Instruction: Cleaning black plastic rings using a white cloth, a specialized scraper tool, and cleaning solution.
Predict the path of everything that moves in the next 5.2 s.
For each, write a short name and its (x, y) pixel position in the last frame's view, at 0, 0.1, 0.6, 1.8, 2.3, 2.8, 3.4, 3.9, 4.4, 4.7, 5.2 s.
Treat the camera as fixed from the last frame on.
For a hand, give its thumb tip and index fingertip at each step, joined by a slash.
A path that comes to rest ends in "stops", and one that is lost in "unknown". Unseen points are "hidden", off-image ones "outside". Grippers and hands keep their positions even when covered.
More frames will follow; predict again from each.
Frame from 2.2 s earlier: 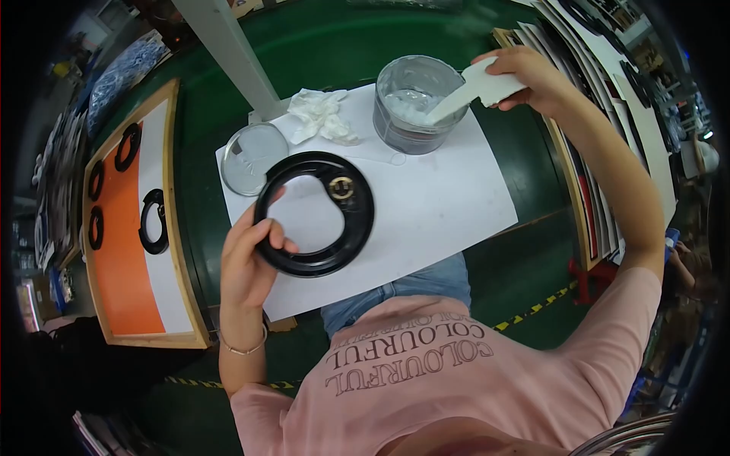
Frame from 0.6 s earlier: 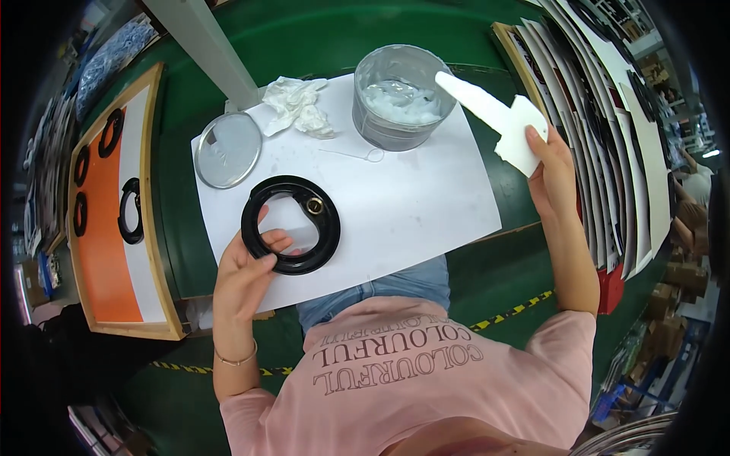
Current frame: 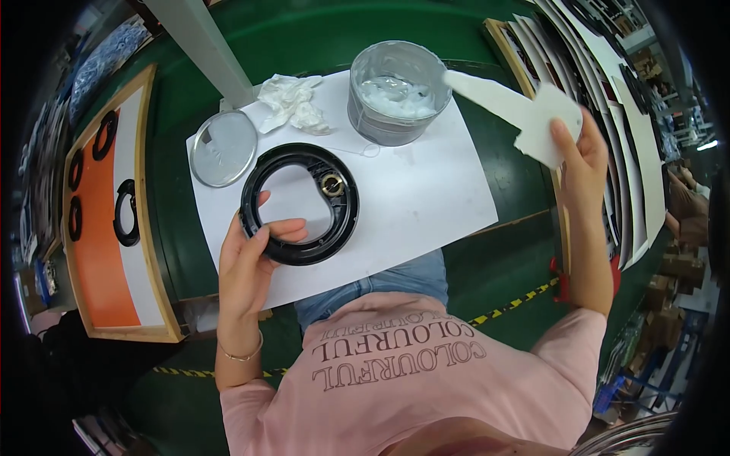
black plastic ring: (299, 204) (308, 199) (312, 203) (338, 176) (328, 173) (315, 162) (303, 163) (309, 162) (315, 162) stops
white scraper tool: (522, 113) (510, 99) (454, 78) (467, 191) (465, 170) (435, 185) (447, 161) (447, 159) (445, 169) (439, 184) (465, 175)
left hand: (264, 228)/(266, 196) (272, 222)/(275, 190) (270, 221)/(278, 187) (272, 173)/(304, 151) (274, 181)/(292, 149) (278, 185)/(281, 150) (288, 202)/(272, 160) unknown
right hand: (550, 124)/(548, 101) (539, 99)/(537, 67) (484, 60)/(462, 36) (512, 219)/(516, 222) (524, 196)/(523, 188) (484, 218)/(479, 211) (489, 173)/(496, 141) (489, 178)/(496, 146) (498, 193)/(495, 189) (477, 212)/(474, 214) (495, 211)/(500, 212)

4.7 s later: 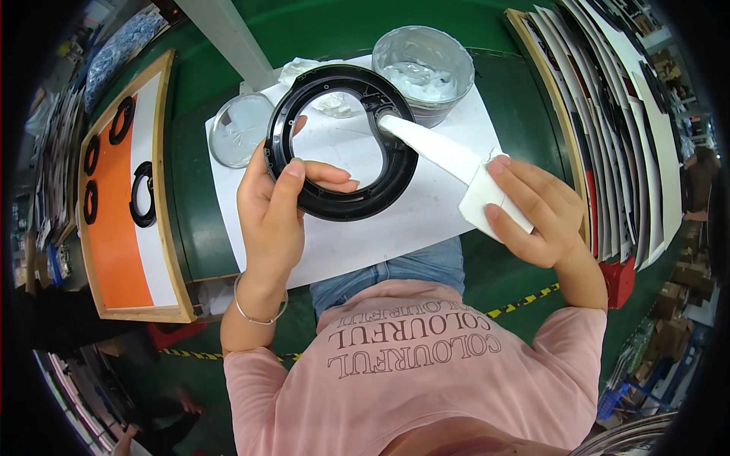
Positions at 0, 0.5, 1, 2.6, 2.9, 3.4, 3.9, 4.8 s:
black plastic ring: (341, 142) (343, 141) (334, 137) (343, 134) (338, 135) (340, 122) outside (684, 158)
white scraper tool: (462, 169) (488, 160) (456, 167) (471, 150) (468, 155) (469, 143) (512, 133) (505, 32)
left hand: (294, 159)/(303, 123) (292, 155)/(303, 121) (304, 166)/(301, 125) (319, 169)/(310, 128) (312, 169)/(304, 130) (317, 164)/(306, 119) outside (675, 174)/(671, 168)
right hand: (498, 199)/(496, 200) (517, 199)/(522, 199) (498, 201)/(500, 187) (514, 175)/(511, 158) (524, 187)/(506, 178) (505, 161)/(501, 142) (526, 169)/(518, 162) (474, 80)/(467, 55)

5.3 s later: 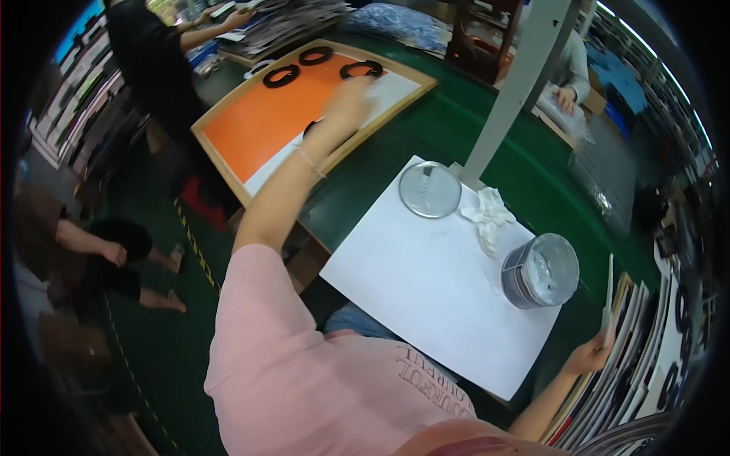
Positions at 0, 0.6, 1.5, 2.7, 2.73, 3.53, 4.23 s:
black plastic ring: (315, 130) (319, 123) (425, 226) (491, 279) (491, 279) (485, 272) (485, 270)
white scraper tool: (608, 306) (593, 291) (589, 293) (540, 351) (539, 351) (537, 342) (551, 340)
left hand: (372, 100)/(370, 80) (304, 110)/(308, 112) (392, 202)/(406, 199) (481, 237)/(493, 248) (481, 238)/(493, 248) (475, 237)/(487, 240) (473, 239)/(484, 240)
right hand: (603, 330)/(610, 321) (610, 287)/(619, 267) (610, 300)/(615, 289) (546, 381)/(543, 381) (546, 381)/(543, 381) (544, 372)/(543, 372) (556, 376)/(570, 368)

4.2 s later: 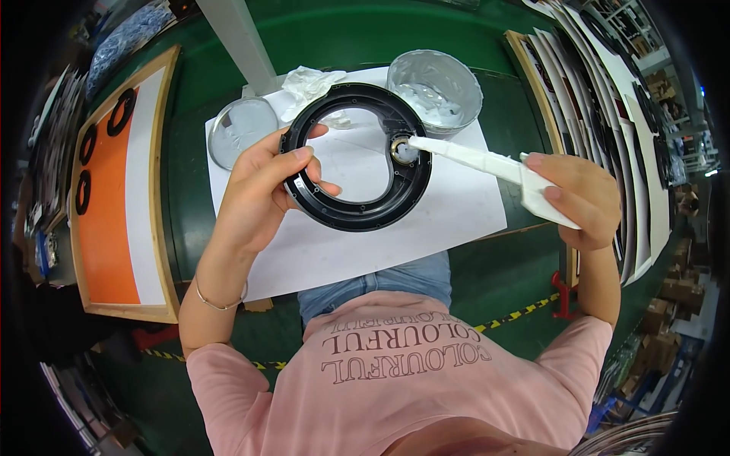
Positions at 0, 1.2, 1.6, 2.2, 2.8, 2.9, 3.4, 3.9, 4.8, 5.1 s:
black plastic ring: (356, 156) (310, 155) (338, 162) (337, 167) (365, 164) (364, 165) (360, 153) (351, 148) (394, 212) (380, 214)
white scraper tool: (500, 169) (493, 173) (531, 138) (496, 92) (496, 184) (496, 191) (510, 171) (475, 182) (463, 65) (453, 76)
left hand: (304, 148)/(323, 132) (260, 168)/(272, 142) (305, 185)/(305, 155) (290, 168)/(301, 146) (302, 136)/(336, 129) (301, 136)/(335, 130) (303, 139)/(327, 124) (304, 146)/(320, 123) (368, 208)/(376, 193) (350, 214)/(360, 196)
right hand: (541, 202)/(552, 186) (518, 206)/(508, 194) (554, 143)/(557, 116) (531, 90)/(530, 70) (533, 210)/(551, 207) (530, 216)/(547, 216) (548, 209)/(556, 199) (521, 211)/(527, 207) (480, 56)/(473, 37) (460, 53)/(450, 33)

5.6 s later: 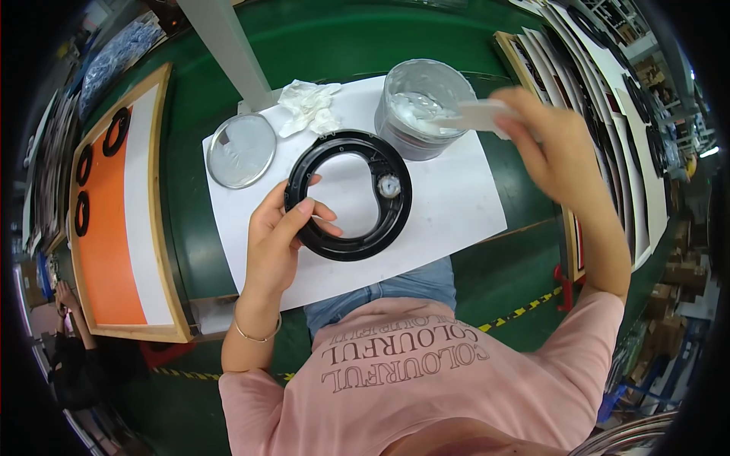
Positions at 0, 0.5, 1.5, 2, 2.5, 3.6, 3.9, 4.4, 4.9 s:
black plastic ring: (348, 195) (347, 190) (419, 242) (365, 191) (342, 149) (402, 126) (383, 119) (307, 114) (359, 117)
white scraper tool: (477, 116) (464, 163) (435, 75) (496, 93) (502, 75) (519, 177) (538, 139) (494, 157) (495, 150)
left hand: (308, 201)/(317, 180) (301, 198)/(312, 172) (392, 247)/(410, 213) (331, 200)/(339, 180) (297, 150)/(308, 133) (356, 110)/(371, 94) (343, 114)/(355, 96) (269, 135)/(273, 108) (325, 139)/(325, 106)
right hand: (512, 117)/(504, 98) (489, 197)/(477, 186) (474, 88)/(456, 78) (519, 86)/(519, 62) (538, 82)/(535, 66) (545, 217)/(561, 217) (565, 179)/(577, 170) (520, 187)/(510, 177) (545, 177)/(536, 167)

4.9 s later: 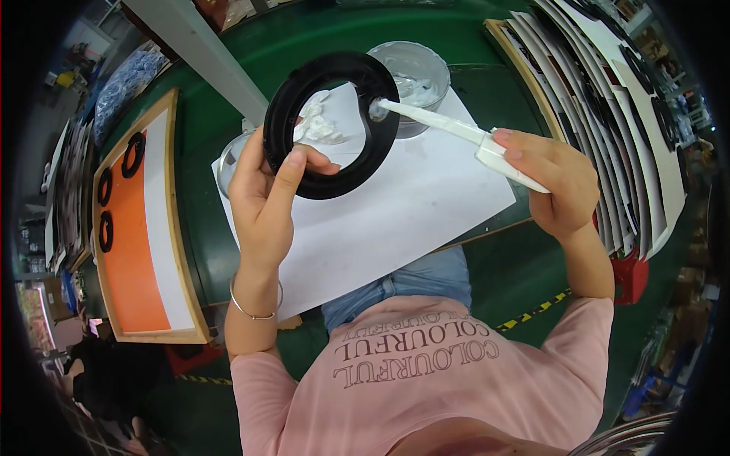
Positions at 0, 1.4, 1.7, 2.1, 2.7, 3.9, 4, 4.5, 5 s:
black plastic ring: (331, 124) (306, 131) (336, 131) (337, 132) (333, 133) (311, 132) (311, 134) (329, 134) hidden
white scraper tool: (470, 137) (499, 146) (479, 140) (475, 135) (451, 138) (471, 85) (463, 86) (498, 127) (469, 121)
left hand: (300, 149)/(300, 118) (281, 161)/(278, 134) (310, 164)/(307, 134) (314, 167)/(306, 135) (311, 168)/(306, 134) (273, 158)/(272, 132) (270, 159)/(270, 134) (290, 158)/(290, 132) unknown
right hand: (528, 159)/(514, 149) (531, 181)/(525, 164) (519, 159)/(523, 135) (510, 152)/(516, 129) (504, 153)/(493, 146) (500, 108)/(493, 91) (499, 114)/(492, 98) (542, 140)/(538, 121) (512, 125)/(507, 109)

